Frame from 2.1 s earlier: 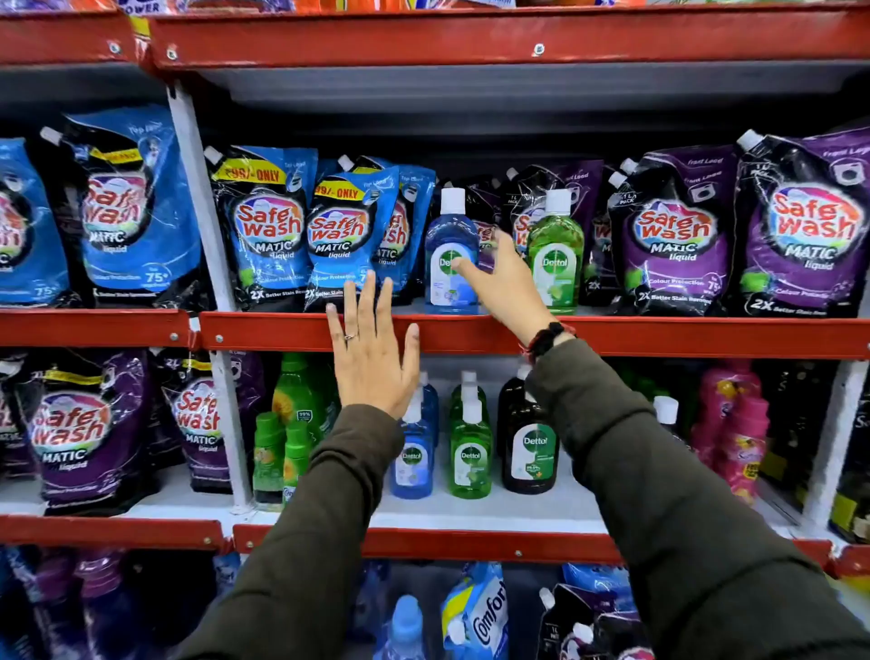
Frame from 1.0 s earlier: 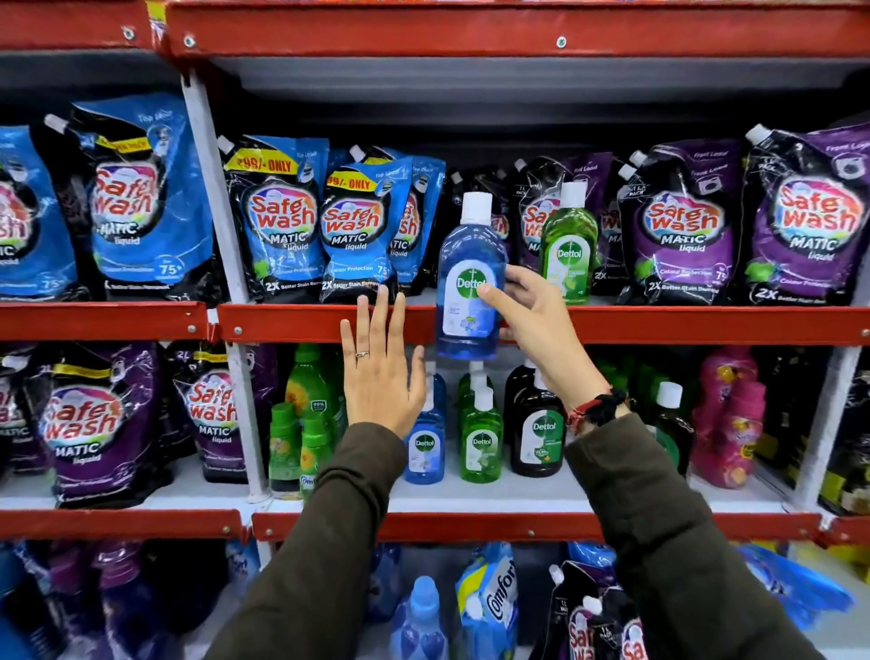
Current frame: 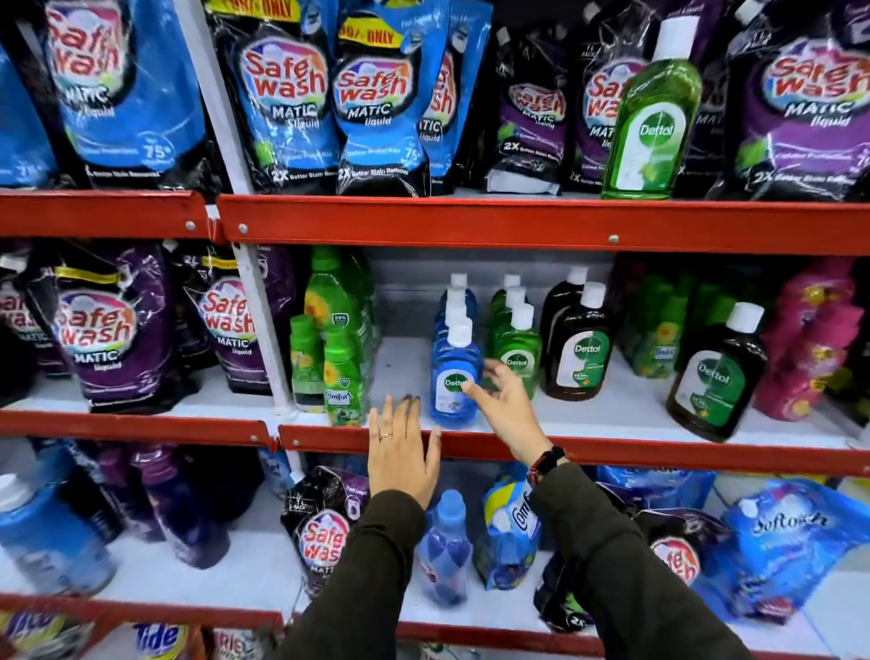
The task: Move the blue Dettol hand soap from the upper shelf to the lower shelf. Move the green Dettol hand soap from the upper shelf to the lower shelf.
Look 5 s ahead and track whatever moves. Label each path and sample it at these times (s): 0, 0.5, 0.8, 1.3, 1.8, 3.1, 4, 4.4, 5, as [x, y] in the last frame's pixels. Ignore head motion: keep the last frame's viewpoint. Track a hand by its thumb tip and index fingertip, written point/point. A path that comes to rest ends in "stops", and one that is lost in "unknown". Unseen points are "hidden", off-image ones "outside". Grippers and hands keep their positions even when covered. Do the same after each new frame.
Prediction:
green Dettol bottle: [652, 125] [652, 125] [652, 125] [652, 125] [652, 125] [676, 113] [559, 354] [529, 383] [524, 382]
left hand: [433, 430]/[413, 411] [434, 430]/[412, 408] [433, 431]/[412, 408] [433, 428]/[408, 402] [509, 327]/[480, 275] [567, 255]/[534, 193] [522, 443]/[508, 416] [517, 458]/[508, 433] [520, 453]/[506, 433]
right hand: [467, 387]/[477, 366] [459, 388]/[467, 368] [466, 388]/[472, 367] [472, 390]/[481, 367] [598, 265]/[593, 239] [703, 104]/[699, 83] [569, 359]/[577, 333] [540, 387]/[548, 364] [533, 387]/[540, 364]

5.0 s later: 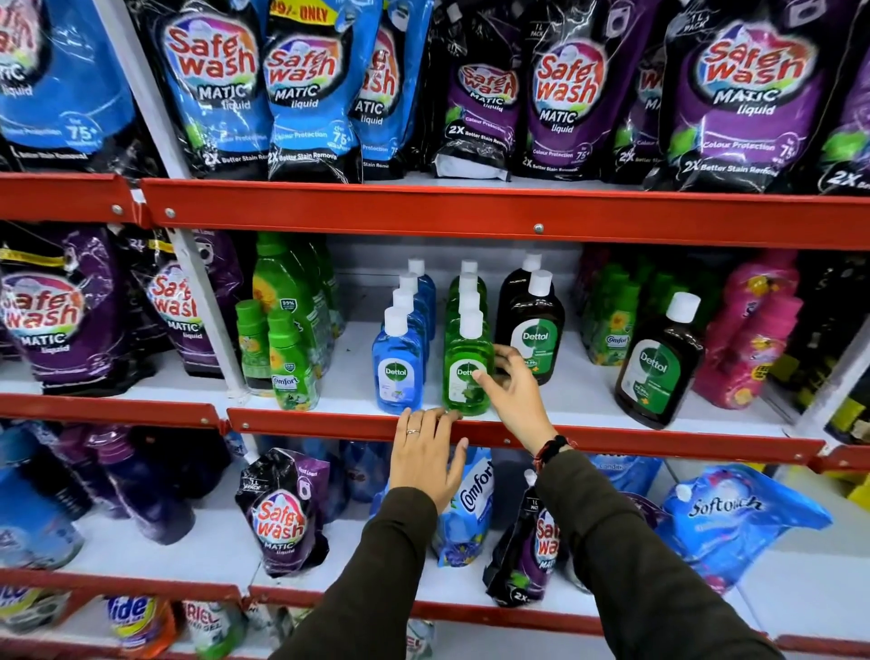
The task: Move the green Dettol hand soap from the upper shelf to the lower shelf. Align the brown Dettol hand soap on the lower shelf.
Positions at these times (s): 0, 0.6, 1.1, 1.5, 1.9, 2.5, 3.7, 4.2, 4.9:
brown Dettol bottle: [659, 366] [659, 366] [662, 367] [596, 359] [542, 362] stops
left hand: [461, 438]/[451, 419] [462, 440]/[451, 420] [464, 440]/[450, 421] [464, 439]/[452, 422] [463, 438]/[452, 421] [550, 412]/[528, 362] [492, 390]/[473, 358] [455, 356]/[447, 332] [454, 372]/[437, 345]
right hand: [476, 373]/[485, 351] [620, 354]/[663, 331] [657, 362]/[686, 348] [603, 359]/[618, 336] [550, 367]/[558, 336] [592, 354]/[597, 338] [561, 387]/[554, 364] [495, 366]/[491, 342] [492, 370]/[492, 346]

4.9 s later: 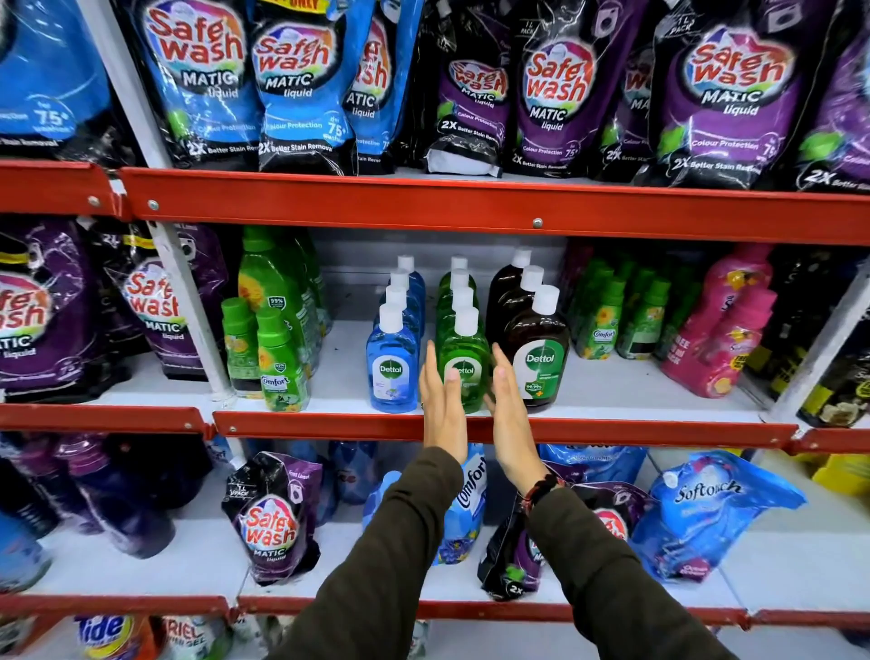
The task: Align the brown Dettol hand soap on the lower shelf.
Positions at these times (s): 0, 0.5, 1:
left hand: [453, 368]/[433, 342] [366, 355]/[351, 332] [370, 347]/[370, 340]
right hand: [493, 364]/[489, 341] [426, 368]/[420, 353] [399, 362]/[408, 355]

